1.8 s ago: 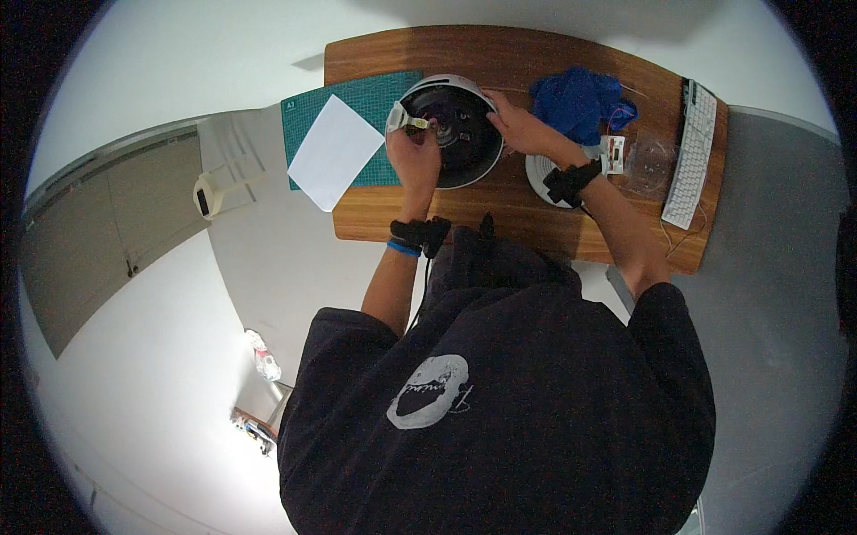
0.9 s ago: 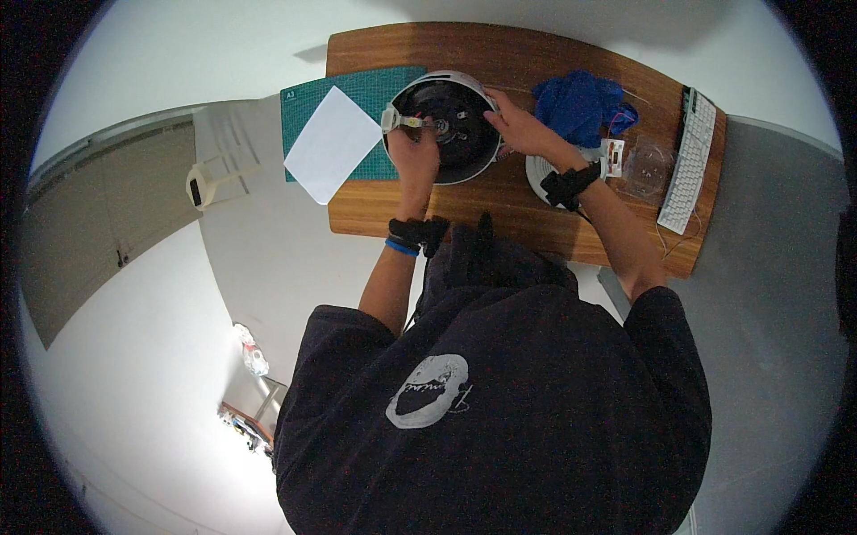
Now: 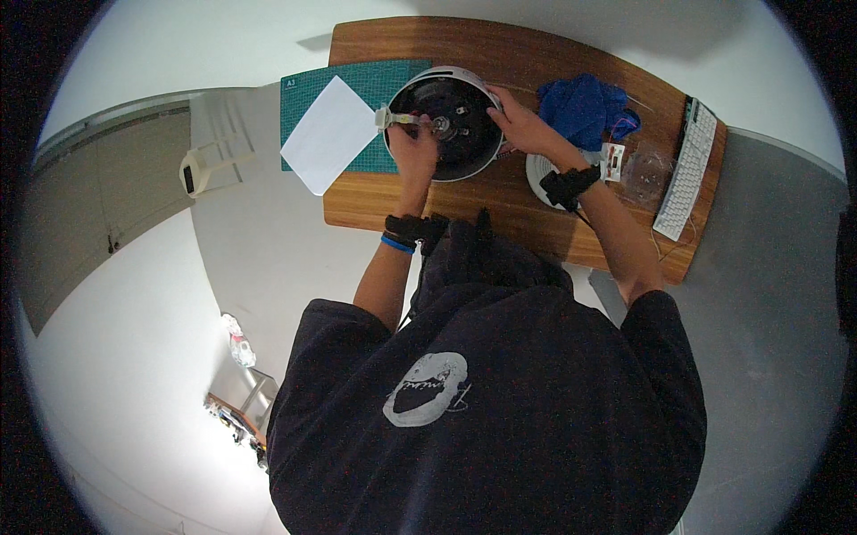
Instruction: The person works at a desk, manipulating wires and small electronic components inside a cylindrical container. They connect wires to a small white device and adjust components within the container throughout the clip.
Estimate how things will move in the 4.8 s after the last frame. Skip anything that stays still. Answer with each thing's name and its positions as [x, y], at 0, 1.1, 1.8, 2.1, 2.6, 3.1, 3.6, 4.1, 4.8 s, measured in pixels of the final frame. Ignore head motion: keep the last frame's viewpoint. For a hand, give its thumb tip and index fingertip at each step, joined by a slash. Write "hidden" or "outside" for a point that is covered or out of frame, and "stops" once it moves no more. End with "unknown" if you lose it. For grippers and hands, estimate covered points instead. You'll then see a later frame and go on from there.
metal switch lever with white tip: [400, 119] [401, 116] [414, 105] [422, 113] [429, 96] [428, 98] [425, 100] stops
left hand: [425, 118]/[409, 118] [427, 114]/[414, 115] [433, 117]/[418, 120] [450, 148]/[441, 135] [449, 142]/[440, 119] [450, 136]/[444, 123] [446, 138]/[439, 128] [447, 139]/[444, 127] [440, 138]/[440, 125]
right hand: [489, 110]/[485, 88] [474, 131]/[461, 124] [472, 134]/[452, 130] [469, 130]/[450, 120] [462, 129]/[450, 121] [461, 127]/[449, 119] [457, 129]/[449, 122] [478, 117]/[461, 106] [467, 121]/[464, 114]

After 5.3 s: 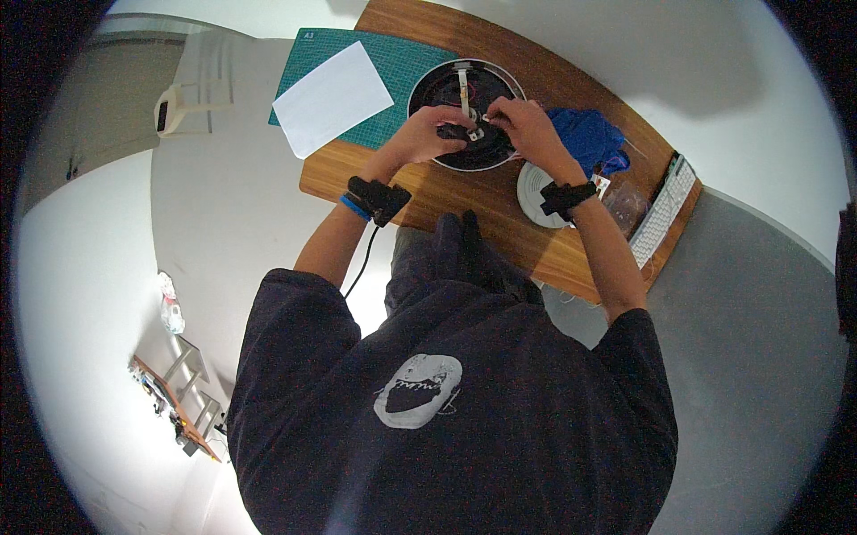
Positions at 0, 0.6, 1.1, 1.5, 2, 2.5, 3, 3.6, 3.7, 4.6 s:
white cylindrical rice cooker body: [467, 115] [469, 118] [470, 109] [467, 109] [462, 112] [452, 126] [454, 121] [462, 137] stops
metal switch lever with white tip: [463, 92] [468, 95] [473, 87] [472, 89] [471, 89] [459, 107] [467, 106] [478, 125] [478, 129] [473, 159]
left hand: [461, 146]/[473, 127] [476, 148]/[475, 131] [470, 132]/[471, 122] [461, 132]/[465, 119] [451, 140]/[458, 127] [428, 153]/[437, 141] [425, 149]/[432, 136] [445, 153]/[446, 144] stops
right hand: [495, 120]/[494, 115] [495, 123]/[494, 119] [495, 123]/[493, 111] [489, 127]/[485, 108] [489, 84]/[497, 52] [474, 101]/[482, 75] [493, 100]/[499, 87] [502, 121]/[486, 102] [505, 117]/[490, 103] [488, 179]/[473, 154]

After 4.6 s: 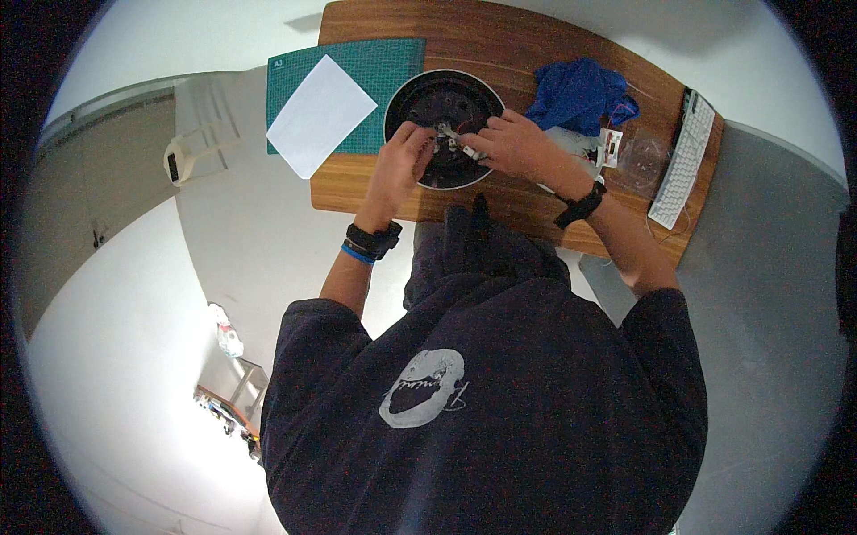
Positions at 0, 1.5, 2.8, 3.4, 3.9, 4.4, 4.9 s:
white cylindrical rice cooker body: [445, 130] [433, 113] [434, 118] [444, 127] [435, 117] stops
metal switch lever with white tip: [462, 144] [456, 127] [447, 124] [473, 124] [467, 113] [459, 109] [454, 110]
left hand: [432, 146]/[434, 135] [456, 134]/[449, 100] [438, 138]/[437, 117] [482, 138]/[471, 113] [474, 127]/[461, 102] [464, 127]/[454, 93] [461, 130]/[448, 99]
right hand: [484, 160]/[461, 139] [483, 134]/[457, 106] [471, 121]/[471, 116] [489, 110]/[485, 104] [476, 109]/[477, 101] [471, 102]/[466, 94] [476, 113]/[469, 97]

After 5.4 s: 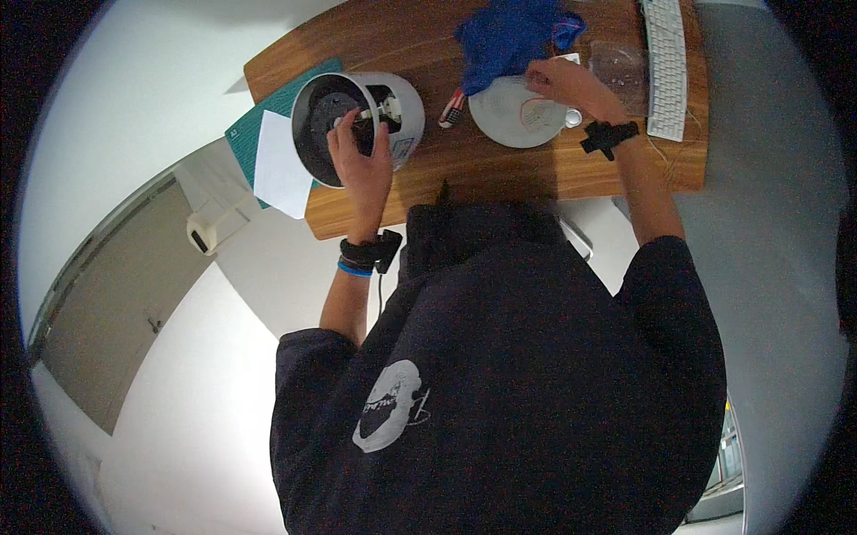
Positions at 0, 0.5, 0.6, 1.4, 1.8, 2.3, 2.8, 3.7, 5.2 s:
metal switch lever with white tip: [370, 115] [370, 109] [369, 106] [374, 107] [374, 104] [377, 105] [383, 103] [383, 104] [398, 95]
white control panel with wires: [569, 63] [569, 63] [568, 72] [549, 25] [491, 24] [454, 30] [442, 33] [447, 58] [428, 69]
left hand: [382, 128]/[359, 112] [380, 121]/[356, 109] [380, 118]/[354, 106] [387, 117]/[360, 105] [389, 117]/[363, 106] [391, 115]/[366, 103] [395, 110]/[373, 98] [396, 110]/[382, 98] [415, 93]/[404, 91]
right hand: [534, 91]/[531, 79] [566, 82]/[565, 49] [565, 78]/[563, 45] [560, 35]/[550, 24] [514, 45]/[499, 24] [476, 43]/[468, 29] [478, 41]/[466, 28] [465, 70]/[461, 58] [431, 92]/[443, 71]

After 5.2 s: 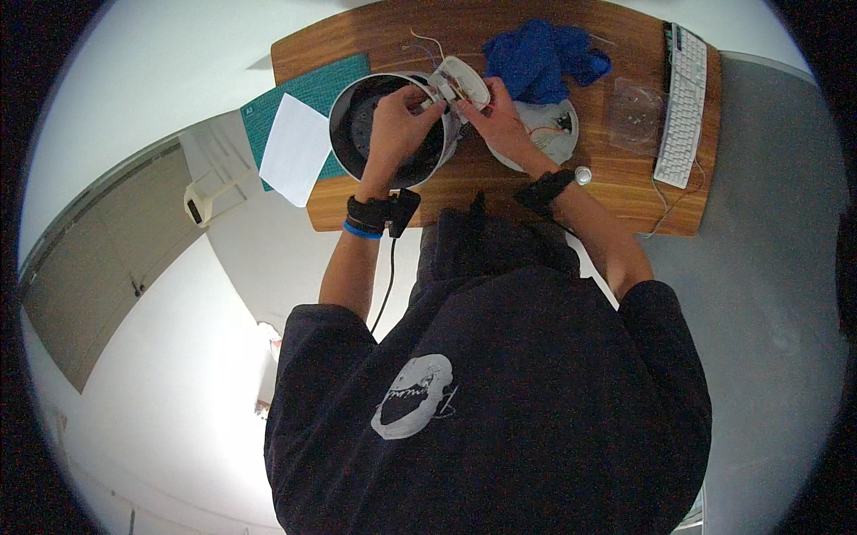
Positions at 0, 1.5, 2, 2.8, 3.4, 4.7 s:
white cylindrical rice cooker body: [394, 128] [393, 132] [394, 134] [391, 135] [403, 134] [434, 126]
metal switch lever with white tip: [424, 103] [421, 113] [416, 121] [417, 120] [445, 115] [443, 125]
white control panel with wires: [462, 84] [446, 104] [450, 102] [443, 109] [463, 104] [485, 93]
left hand: [442, 104]/[431, 100] [434, 114]/[426, 109] [427, 124]/[421, 113] [437, 122]/[428, 113] [442, 111]/[450, 101] [441, 98]/[443, 81]
right hand: [456, 105]/[471, 86] [451, 114]/[446, 90] [446, 110]/[445, 78] [451, 113]/[443, 89] [456, 125]/[460, 87] [489, 107]/[486, 79]

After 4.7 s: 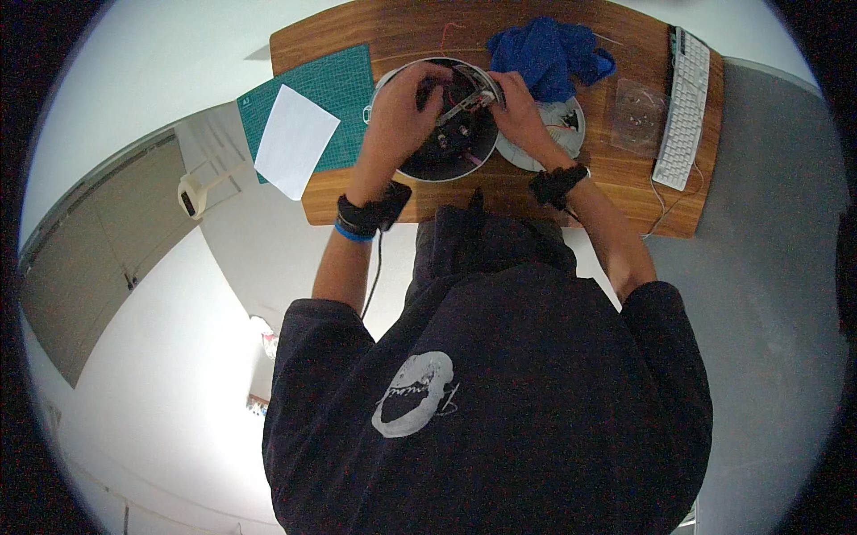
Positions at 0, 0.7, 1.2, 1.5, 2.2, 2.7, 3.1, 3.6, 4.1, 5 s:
white cylindrical rice cooker body: [435, 119] [430, 120] [439, 135] [448, 136] [444, 140] [437, 142] [440, 139] [451, 133] [459, 139] [462, 140]
white control panel with wires: [487, 88] [443, 61] [405, 78] [398, 89] [404, 93] [389, 107] [392, 101] [400, 98] [405, 101] [408, 101]
left hand: [444, 91]/[446, 73] [418, 73]/[427, 64] [398, 92]/[409, 69] [395, 110]/[393, 80] [392, 107]/[398, 84] [382, 114]/[396, 86] [387, 109]/[398, 80] [394, 108]/[401, 77] [400, 115]/[404, 86] [405, 113]/[404, 87]
right hand: [491, 103]/[489, 74] [454, 77]/[449, 54] [482, 115]/[471, 80] [493, 107]/[472, 71] [491, 115]/[480, 83] [650, 96]/[657, 93] [623, 121]/[631, 109] [635, 109]/[640, 103] [601, 73]/[606, 63] [479, 99]/[476, 88]

